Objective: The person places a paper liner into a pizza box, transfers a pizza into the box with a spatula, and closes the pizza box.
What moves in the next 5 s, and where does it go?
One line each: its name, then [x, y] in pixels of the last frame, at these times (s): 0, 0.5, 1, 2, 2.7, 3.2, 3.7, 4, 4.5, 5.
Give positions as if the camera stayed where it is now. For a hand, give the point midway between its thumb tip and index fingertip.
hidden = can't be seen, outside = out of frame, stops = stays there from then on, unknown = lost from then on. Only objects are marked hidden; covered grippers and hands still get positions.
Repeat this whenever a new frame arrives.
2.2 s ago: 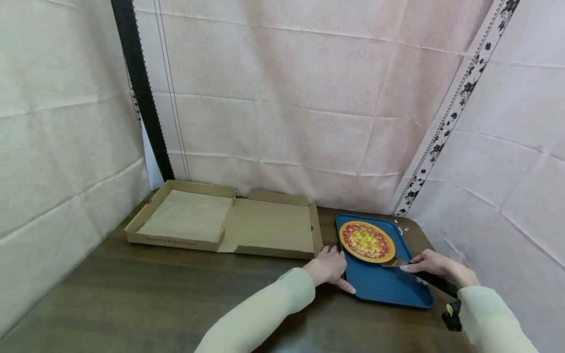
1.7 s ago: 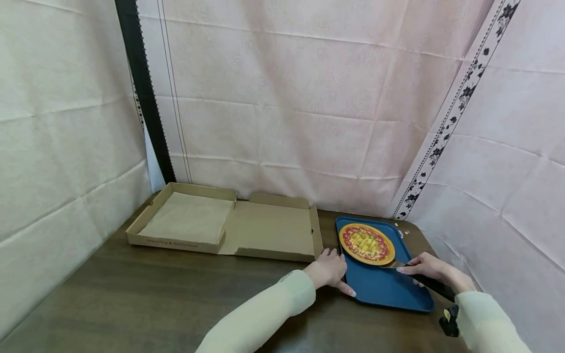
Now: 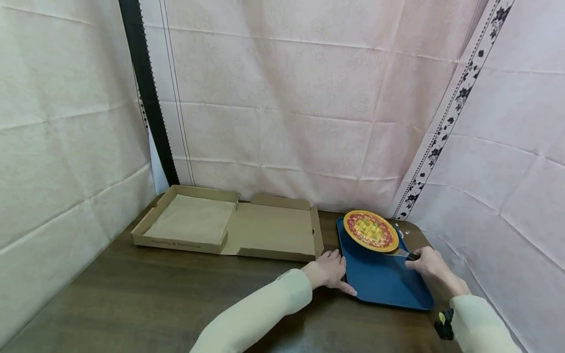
left hand: [349, 275] [344, 259] [313, 236] [279, 220] [261, 216] [247, 213] [229, 208] [216, 207] [199, 209] [172, 207]

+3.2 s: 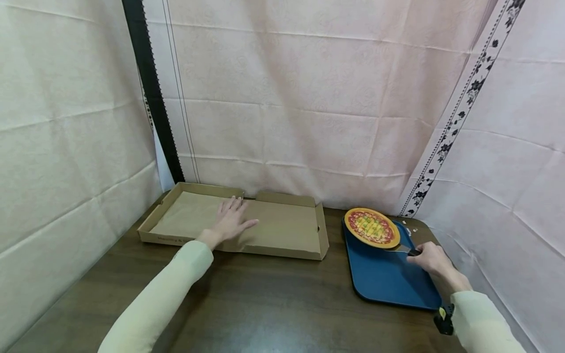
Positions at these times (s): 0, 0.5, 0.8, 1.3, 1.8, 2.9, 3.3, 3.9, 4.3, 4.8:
left hand: [251, 210] [233, 205] [221, 204] [204, 206] [178, 205] [161, 218] [161, 216] [165, 216] [170, 217] [175, 218]
right hand: [412, 261] [413, 262] [413, 263] [413, 264] [413, 263] [412, 262] [412, 262] [411, 258] [406, 256] [401, 255]

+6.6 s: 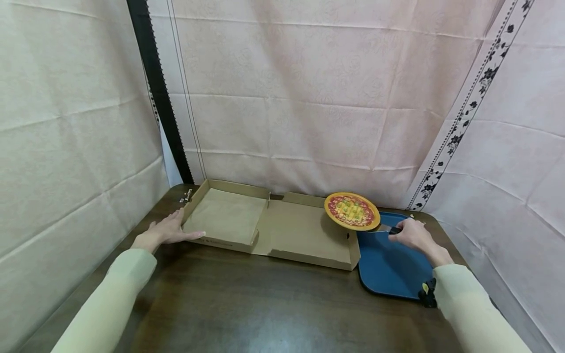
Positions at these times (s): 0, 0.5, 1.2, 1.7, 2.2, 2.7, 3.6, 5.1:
round toy pizza: [352, 211] [341, 205] [330, 199] [321, 197] [311, 197] [301, 194] [277, 194] [239, 203]
metal spatula with black handle: [388, 228] [375, 223] [365, 214] [356, 212] [345, 212] [335, 208] [309, 206] [269, 213]
right hand: [391, 239] [381, 232] [371, 222] [362, 220] [351, 218] [341, 216] [315, 215] [273, 221]

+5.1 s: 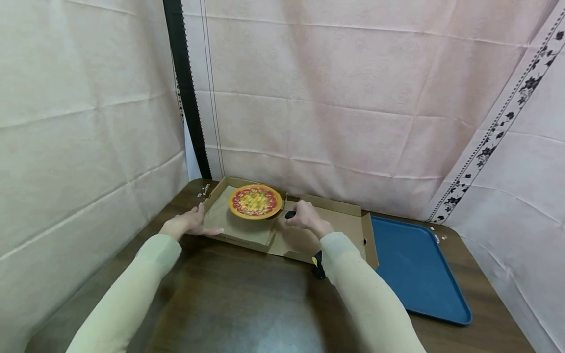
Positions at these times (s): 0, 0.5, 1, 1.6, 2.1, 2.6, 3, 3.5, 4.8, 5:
round toy pizza: [255, 202] [246, 204] [242, 208] [236, 208] [237, 211] stops
metal spatula with black handle: [285, 214] [277, 216] [273, 217] [267, 218] [266, 219] [267, 217] [268, 215] [269, 212] [276, 215] [277, 214]
right hand: [288, 223] [279, 223] [274, 225] [267, 224] [267, 226] [269, 224] [269, 221] [271, 216] [284, 216] [284, 216]

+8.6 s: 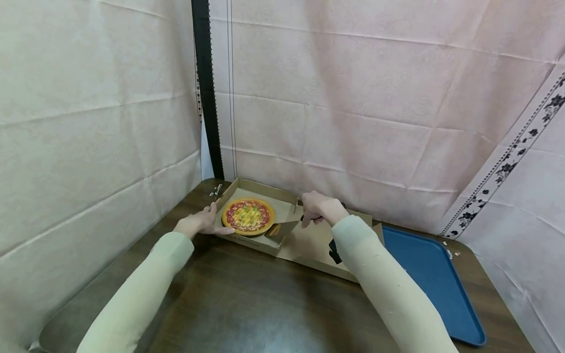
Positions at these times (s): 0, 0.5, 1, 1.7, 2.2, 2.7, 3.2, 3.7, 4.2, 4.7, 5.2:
metal spatula with black handle: [298, 222] [295, 222] [292, 223] [292, 224] [296, 222] [306, 220] [318, 209] [339, 209] [359, 215] [382, 219] [406, 229]
right hand: [304, 223] [300, 225] [297, 226] [298, 226] [301, 224] [315, 226] [326, 219] [344, 220] [362, 224] [383, 227] [407, 237]

